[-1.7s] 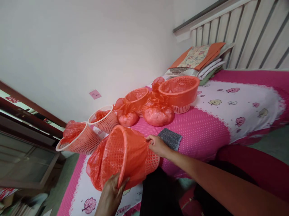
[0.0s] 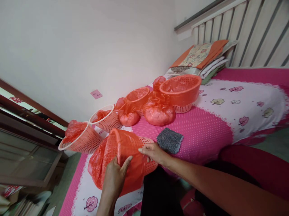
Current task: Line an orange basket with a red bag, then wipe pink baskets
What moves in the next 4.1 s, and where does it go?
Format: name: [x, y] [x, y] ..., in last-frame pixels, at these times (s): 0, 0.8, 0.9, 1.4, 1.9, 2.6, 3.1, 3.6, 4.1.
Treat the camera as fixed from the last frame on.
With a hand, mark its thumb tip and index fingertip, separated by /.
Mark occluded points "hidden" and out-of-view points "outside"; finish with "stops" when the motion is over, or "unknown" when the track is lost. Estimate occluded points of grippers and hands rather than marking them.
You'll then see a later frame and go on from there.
orange plastic basket: [129, 159] [129, 159] [129, 158] [130, 158] [130, 158] [130, 157] [130, 156] [135, 152] hidden
red plastic liner bag: [125, 158] [125, 157] [126, 157] [125, 157] [125, 158] [126, 156] [126, 155] [131, 152] [132, 142]
left hand: [130, 155]/[125, 162] [129, 157]/[125, 165] [129, 156]/[125, 164] [129, 157]/[125, 164] [128, 157]/[125, 164] [127, 150]/[124, 157] [127, 151]/[125, 157] [145, 154]/[144, 155] unknown
right hand: [139, 150]/[144, 155] [139, 153]/[143, 153] [142, 151]/[145, 151] [144, 145]/[148, 147] [142, 146]/[148, 150] [138, 161]/[145, 161] [148, 146]/[150, 147] [150, 132]/[151, 135] [157, 121]/[159, 124]

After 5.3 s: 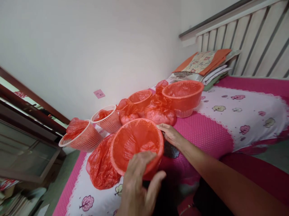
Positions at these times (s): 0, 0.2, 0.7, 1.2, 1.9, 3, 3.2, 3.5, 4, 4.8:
orange plastic basket: [138, 148] [139, 150] [139, 149] [140, 145] [130, 144] [134, 143] [133, 147] [134, 148] [136, 149] [138, 156]
red plastic liner bag: [138, 146] [138, 148] [139, 148] [140, 143] [130, 141] [134, 143] [134, 147] [134, 148] [137, 149] [138, 155]
right hand: [156, 127]/[157, 129] [156, 127]/[157, 129] [154, 126]/[155, 127] [154, 124]/[156, 125] [149, 125]/[151, 128] [147, 123]/[153, 126] [146, 125]/[152, 128] [145, 127]/[152, 128] [147, 128]/[154, 128] [146, 132]/[153, 130]

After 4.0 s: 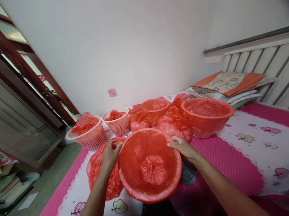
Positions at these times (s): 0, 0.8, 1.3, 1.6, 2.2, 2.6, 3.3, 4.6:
orange plastic basket: [150, 166] [150, 174] [154, 178] [158, 181] [153, 178] [151, 177] [147, 175] [145, 170]
red plastic liner bag: [150, 166] [151, 172] [154, 176] [157, 179] [154, 176] [152, 175] [149, 174] [146, 168]
left hand: [123, 142]/[120, 142] [145, 138]/[141, 138] [147, 139]/[143, 138] [151, 141]/[146, 140] [147, 139]/[142, 139] [144, 138]/[139, 138] [141, 138]/[136, 141] unknown
right hand: [166, 144]/[172, 145] [165, 148]/[171, 147] [164, 141]/[163, 135] [166, 144]/[167, 146] [170, 138]/[175, 143] [166, 145]/[173, 147] [164, 147]/[172, 150] [167, 143]/[169, 147]

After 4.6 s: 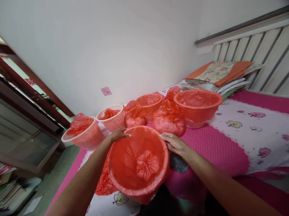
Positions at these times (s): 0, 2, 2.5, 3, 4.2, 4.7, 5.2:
orange plastic basket: [139, 163] [145, 165] [142, 158] [143, 160] [139, 152] [141, 151] [143, 150]
red plastic liner bag: [140, 161] [145, 163] [143, 157] [143, 160] [140, 151] [142, 150] [143, 148]
right hand: [159, 136]/[162, 139] [161, 135]/[167, 138] [164, 129]/[166, 133] [161, 134]/[164, 137] [166, 128]/[169, 133] [161, 135]/[164, 136] [163, 135]/[166, 137]

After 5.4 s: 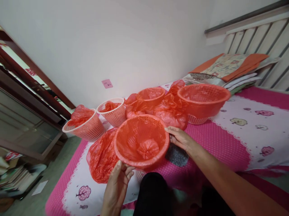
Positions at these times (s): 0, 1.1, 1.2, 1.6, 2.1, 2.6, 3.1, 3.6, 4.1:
left hand: [124, 161]/[126, 161] [126, 157]/[126, 159] [124, 160]/[127, 163] [134, 162]/[135, 163] [134, 161]/[132, 162] [136, 160]/[133, 161] [130, 163]/[132, 168] [121, 160]/[120, 156] [121, 161]/[121, 158]
right hand: [163, 129]/[167, 131] [163, 132]/[166, 135] [163, 132]/[167, 135] [163, 133]/[166, 135] [163, 130]/[164, 140] [159, 146]/[155, 158] [159, 144]/[159, 151] [159, 148]/[158, 155] [166, 148]/[170, 149]

